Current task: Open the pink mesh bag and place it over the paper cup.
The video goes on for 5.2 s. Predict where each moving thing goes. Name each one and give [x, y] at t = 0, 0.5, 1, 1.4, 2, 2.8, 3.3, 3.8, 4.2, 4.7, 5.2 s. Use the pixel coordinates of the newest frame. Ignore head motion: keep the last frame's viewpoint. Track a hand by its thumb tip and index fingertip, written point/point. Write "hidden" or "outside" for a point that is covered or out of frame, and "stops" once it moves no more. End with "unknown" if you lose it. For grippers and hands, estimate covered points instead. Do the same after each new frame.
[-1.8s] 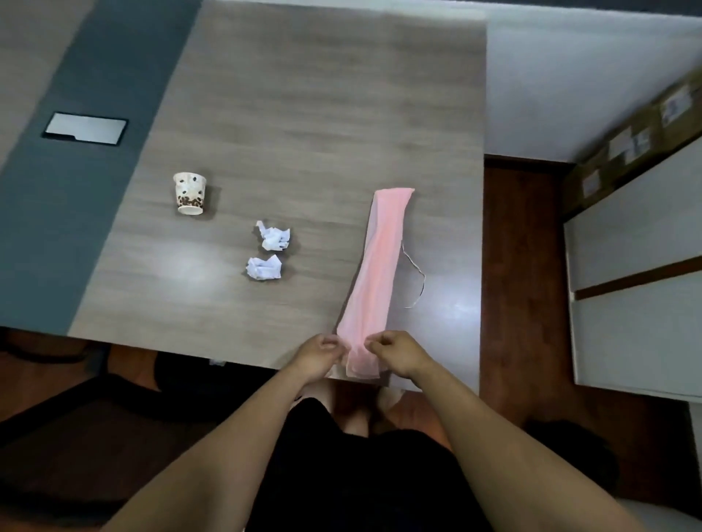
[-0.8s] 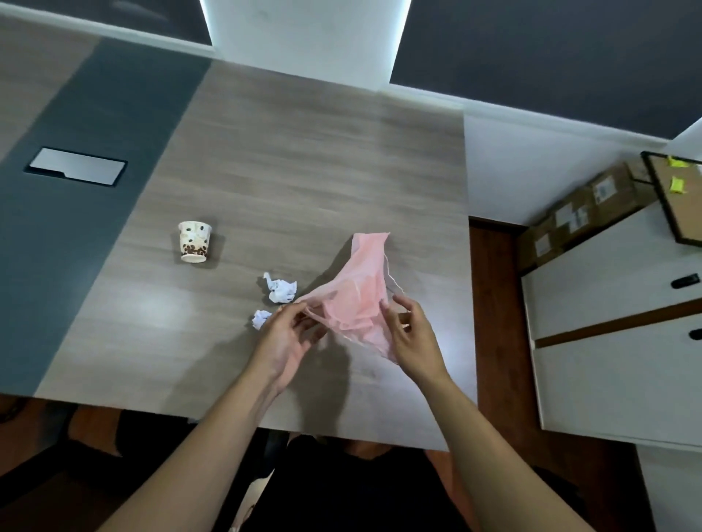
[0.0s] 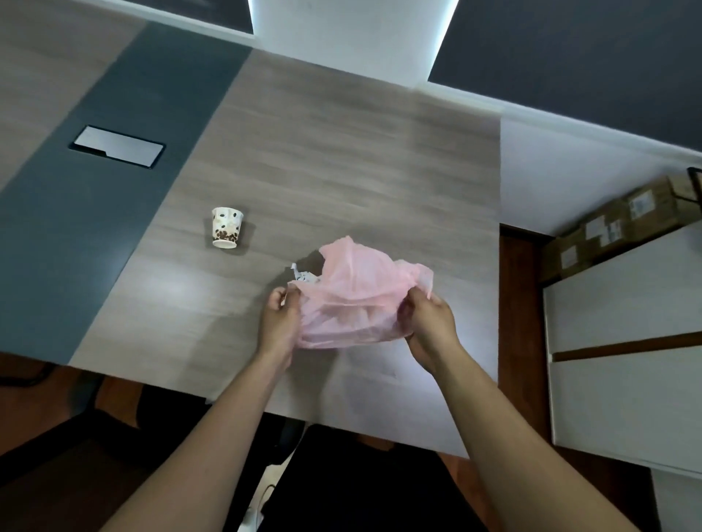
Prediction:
pink mesh bag: [356, 296] [379, 304] [381, 311] [393, 317] [365, 296] [367, 302] [364, 320] [359, 299] [362, 310] [321, 271] [300, 248]
crumpled white paper ball: hidden hidden hidden [297, 320] [372, 325] hidden hidden hidden hidden hidden hidden
crumpled white paper ball: [304, 275] [304, 275] [304, 275] [304, 275] [304, 275] [304, 275] [297, 292] [358, 318] [351, 317] hidden hidden
left hand: [291, 288]/[300, 297] [300, 272]/[315, 300] [300, 286]/[307, 293] [306, 332]/[296, 321] [389, 322]/[383, 315] [297, 248]/[305, 250] [306, 297]/[296, 292] [365, 319]/[359, 314] [360, 291]/[356, 294] [239, 221]/[250, 222] [242, 226]/[221, 203]
right hand: [408, 292]/[399, 296] [460, 271]/[432, 294] [417, 301]/[416, 311] [434, 299]/[421, 315] [398, 286]/[376, 288] [416, 283]/[394, 282] [414, 295]/[395, 295] [403, 283]/[382, 282] [410, 281]/[387, 278] [370, 233]/[351, 236] [335, 211]/[324, 220]

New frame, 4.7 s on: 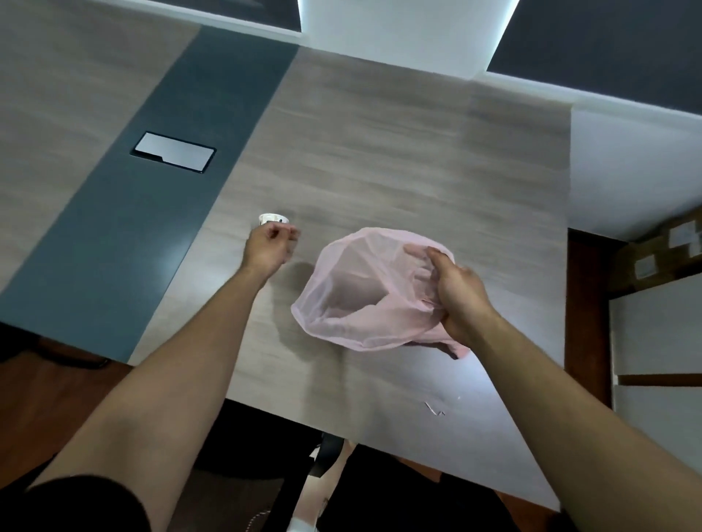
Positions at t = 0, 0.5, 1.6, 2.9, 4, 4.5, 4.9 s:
pink mesh bag: [371, 291] [354, 274] [350, 316] [295, 482] outside [30, 267] [96, 199]
patterned paper cup: [273, 222] [275, 224] [342, 301] outside hidden hidden [101, 194]
left hand: [286, 231]/[297, 233] [288, 234]/[268, 210] [328, 287]/[320, 289] outside outside outside outside
right hand: [428, 253]/[406, 255] [387, 225]/[375, 235] [387, 281]/[371, 280] outside outside outside [55, 176]/[40, 183]

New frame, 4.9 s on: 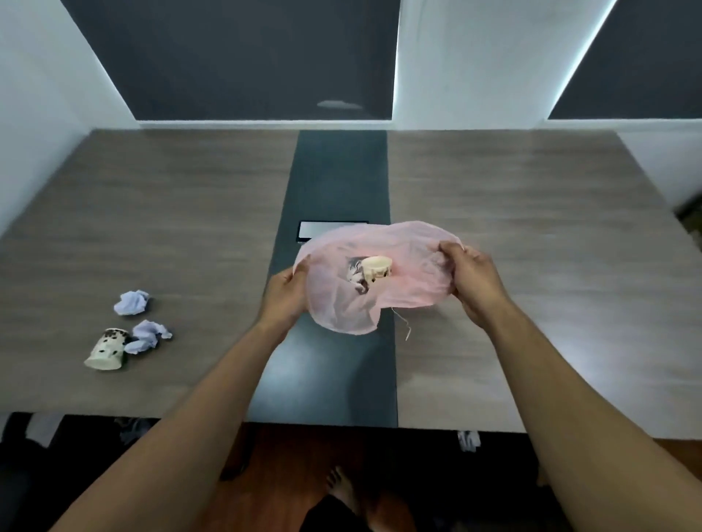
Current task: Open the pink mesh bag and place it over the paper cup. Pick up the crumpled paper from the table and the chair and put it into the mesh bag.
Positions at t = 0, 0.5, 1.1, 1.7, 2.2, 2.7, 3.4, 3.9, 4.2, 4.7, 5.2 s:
pink mesh bag: [371, 274] [381, 305] [382, 320] [382, 320] [382, 320] [382, 320] [382, 320] [391, 320] [393, 314] [362, 410] [402, 511]
patterned paper cup: [374, 269] [387, 280] [402, 292] [402, 292] [402, 292] [402, 292] [402, 292] [402, 292] [402, 292] hidden hidden
black mesh-back office chair: [472, 483] [472, 483] [472, 483] [472, 483] [485, 523] outside outside stops
left hand: [309, 256]/[322, 281] [318, 316]/[321, 313] [460, 507]/[453, 494] outside outside outside [357, 405]/[351, 378] [355, 337]/[348, 340] [344, 366]/[347, 340] [364, 424]/[373, 433] [397, 426]/[406, 441]
right hand: [443, 249]/[430, 257] [438, 324]/[432, 327] [515, 490]/[504, 485] outside outside outside outside [432, 439]/[452, 424] [410, 428]/[436, 406] [388, 434]/[411, 404] outside

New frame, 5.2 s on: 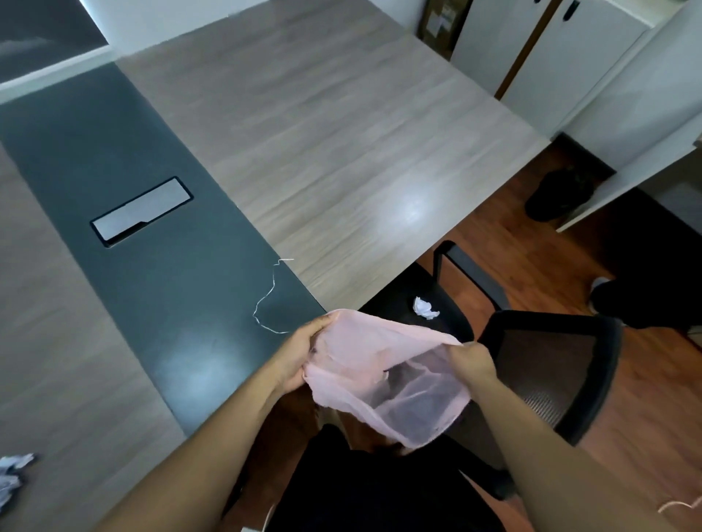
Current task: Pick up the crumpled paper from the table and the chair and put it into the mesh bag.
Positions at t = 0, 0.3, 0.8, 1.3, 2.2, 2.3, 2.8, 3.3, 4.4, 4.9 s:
pink mesh bag: [382, 373] [399, 380] [395, 390] [393, 382] [395, 364] [401, 363] [400, 366] [393, 376] [397, 358] [399, 359]
patterned paper cup: hidden hidden [400, 381] [404, 383] [406, 384] [406, 385] [406, 386] [406, 386] hidden [400, 365]
crumpled white paper ball: [421, 339] [421, 339] [421, 339] [421, 339] [408, 328] [391, 352] [394, 368] [391, 370] hidden hidden
crumpled white paper ball: [399, 332] [399, 332] [399, 332] [399, 332] [399, 332] [399, 332] hidden hidden [382, 368] [384, 355]
left hand: [337, 319]/[351, 324] [356, 330]/[364, 335] [361, 336]/[368, 342] [360, 325]/[366, 336] [365, 310]/[377, 324] [365, 309]/[379, 325] [373, 311]/[377, 328] [365, 331]/[374, 341] [375, 303]/[388, 313] [370, 304]/[378, 317]
right hand: [441, 351]/[449, 364] [453, 369]/[458, 371] [441, 371]/[432, 363] [423, 354]/[430, 359] [416, 323]/[414, 329] [393, 345]/[392, 351] [383, 351]/[395, 359] [397, 337]/[406, 360] [383, 369]/[385, 370] [408, 304]/[411, 313]

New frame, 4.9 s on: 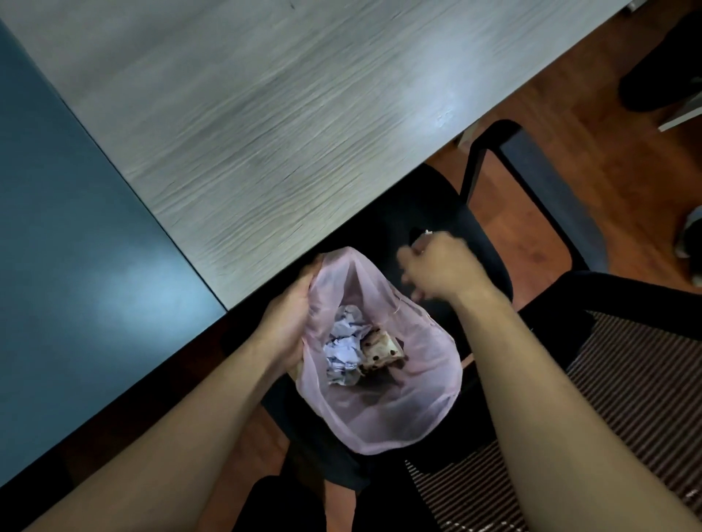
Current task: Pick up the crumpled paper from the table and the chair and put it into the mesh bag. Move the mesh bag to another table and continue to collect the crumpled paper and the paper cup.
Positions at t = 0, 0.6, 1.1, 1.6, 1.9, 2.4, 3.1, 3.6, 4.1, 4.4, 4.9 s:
pink mesh bag: [376, 353] [377, 361] [389, 357] [449, 399] [360, 387] [75, 76] outside outside outside outside outside
patterned paper cup: [382, 350] [381, 348] [420, 375] hidden hidden hidden hidden hidden hidden hidden hidden
crumpled white paper ball: [428, 234] [442, 259] [405, 370] hidden hidden hidden hidden hidden hidden hidden hidden
left hand: [322, 252]/[344, 274] [329, 267]/[356, 290] [358, 287]/[377, 301] unknown
right hand: [405, 252]/[409, 267] [434, 259]/[444, 252] [401, 334]/[401, 358] outside unknown

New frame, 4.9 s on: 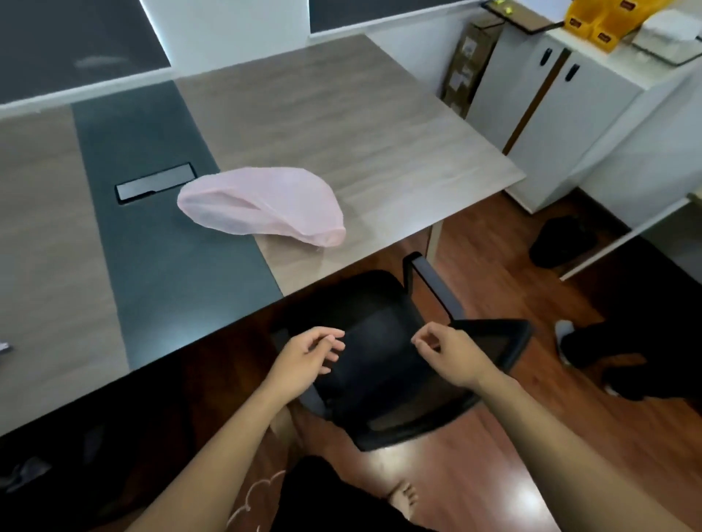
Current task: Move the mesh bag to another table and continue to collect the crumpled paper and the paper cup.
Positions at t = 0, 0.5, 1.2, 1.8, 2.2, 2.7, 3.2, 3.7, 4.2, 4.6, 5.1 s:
pink mesh bag: [269, 204] [269, 204] [269, 204] [269, 204] [269, 204] [269, 204] [269, 204] [257, 208] [194, 213] [93, 270] outside
black mesh-back office chair: [395, 362] [400, 355] [387, 328] [380, 275] [379, 264] [377, 262] [373, 257] [373, 257] hidden hidden hidden
left hand: [328, 337]/[342, 336] [410, 408]/[401, 407] [373, 362]/[369, 361] [347, 281]/[346, 289] [344, 277]/[339, 291] [347, 279]/[343, 287] [258, 236]/[243, 248] [224, 231]/[229, 234] [125, 236]/[133, 233] [3, 304]/[17, 308] outside
right hand: [416, 340]/[415, 345] [437, 387]/[439, 396] [409, 350]/[414, 352] [376, 272]/[385, 277] [372, 266]/[382, 271] [369, 264]/[377, 269] [289, 251]/[299, 220] [275, 199]/[278, 208] [212, 183]/[206, 193] [69, 208]/[98, 232] outside

